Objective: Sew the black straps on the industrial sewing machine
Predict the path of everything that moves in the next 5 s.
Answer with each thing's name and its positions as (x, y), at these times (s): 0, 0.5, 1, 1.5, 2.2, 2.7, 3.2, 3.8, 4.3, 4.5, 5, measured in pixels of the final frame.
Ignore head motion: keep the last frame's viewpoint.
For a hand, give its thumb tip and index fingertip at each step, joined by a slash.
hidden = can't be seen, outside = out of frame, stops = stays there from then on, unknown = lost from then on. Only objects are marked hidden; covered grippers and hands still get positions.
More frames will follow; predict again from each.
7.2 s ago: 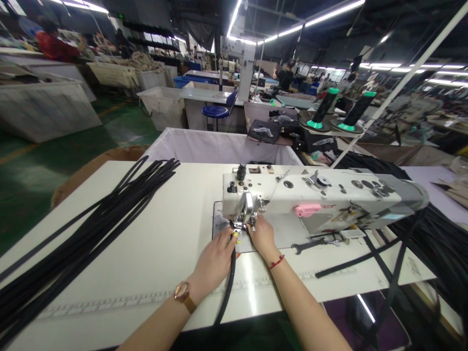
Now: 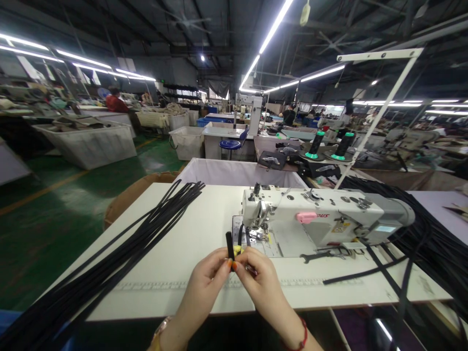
black strap: (241, 234) (242, 240) (243, 240) (243, 240) (245, 244) (248, 250) (247, 249) (231, 247) (239, 250) (237, 259) (246, 259)
small thread snips: (247, 267) (254, 257) (254, 257) (256, 243) (256, 260) (261, 253) (269, 248) (234, 285) (248, 295) (252, 287) (246, 318)
left hand: (230, 262)/(238, 251) (240, 258)/(241, 256) (244, 259)/(245, 258) (247, 263)/(246, 265) (244, 259)/(246, 261) (244, 265)/(247, 267) (243, 263)/(245, 267) (208, 268)/(205, 256) (209, 282)/(207, 274) (222, 291)/(225, 282) (240, 292)/(242, 304)
right hand: (236, 262)/(236, 273) (256, 262)/(252, 252) (253, 261)/(251, 251) (257, 250)/(255, 239) (257, 266)/(254, 257) (260, 257)/(258, 248) (271, 255)/(268, 247) (214, 292)/(217, 280) (235, 289)/(230, 297) (241, 284)/(234, 295) (238, 313)/(238, 327)

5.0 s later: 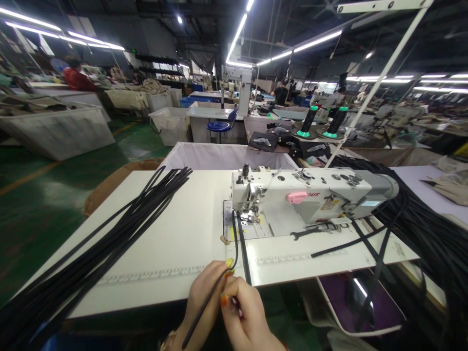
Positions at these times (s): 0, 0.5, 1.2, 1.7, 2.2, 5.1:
black strap: (235, 244) (223, 234) (223, 240) (223, 243) (227, 246) (247, 258)
small thread snips: (235, 302) (233, 325) (233, 239) (242, 264) (247, 274) hidden
left hand: (230, 277)/(233, 288) (210, 256)/(213, 251) (212, 283)/(221, 281) (222, 282)/(229, 275) (228, 274)/(238, 270) (238, 237)/(242, 229)
right hand: (227, 298)/(228, 311) (206, 336)/outside (219, 240)/(219, 246) (231, 264)/(234, 276) (231, 281)/(233, 292) unknown

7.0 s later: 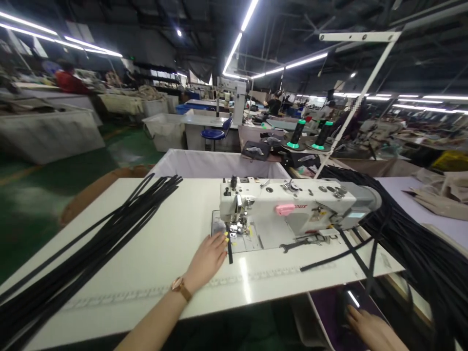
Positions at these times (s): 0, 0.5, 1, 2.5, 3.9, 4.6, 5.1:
black strap: hidden hidden (218, 311) (232, 277) (231, 281) (232, 271) (230, 257)
small thread snips: hidden hidden (239, 339) (235, 249) (235, 249) (236, 252) (237, 269)

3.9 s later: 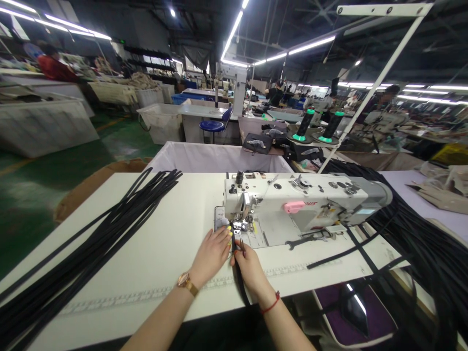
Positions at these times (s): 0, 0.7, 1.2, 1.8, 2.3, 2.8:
black strap: (238, 281) (239, 270) (236, 255) (234, 237) (245, 290) (245, 290)
small thread snips: (241, 248) (243, 251) (244, 268) (231, 256) (222, 237) (221, 236)
right hand: (238, 253)/(233, 252) (240, 254)/(234, 246) (243, 272)/(239, 261) (230, 245)/(223, 252) (217, 226)/(214, 231) (218, 225)/(216, 230)

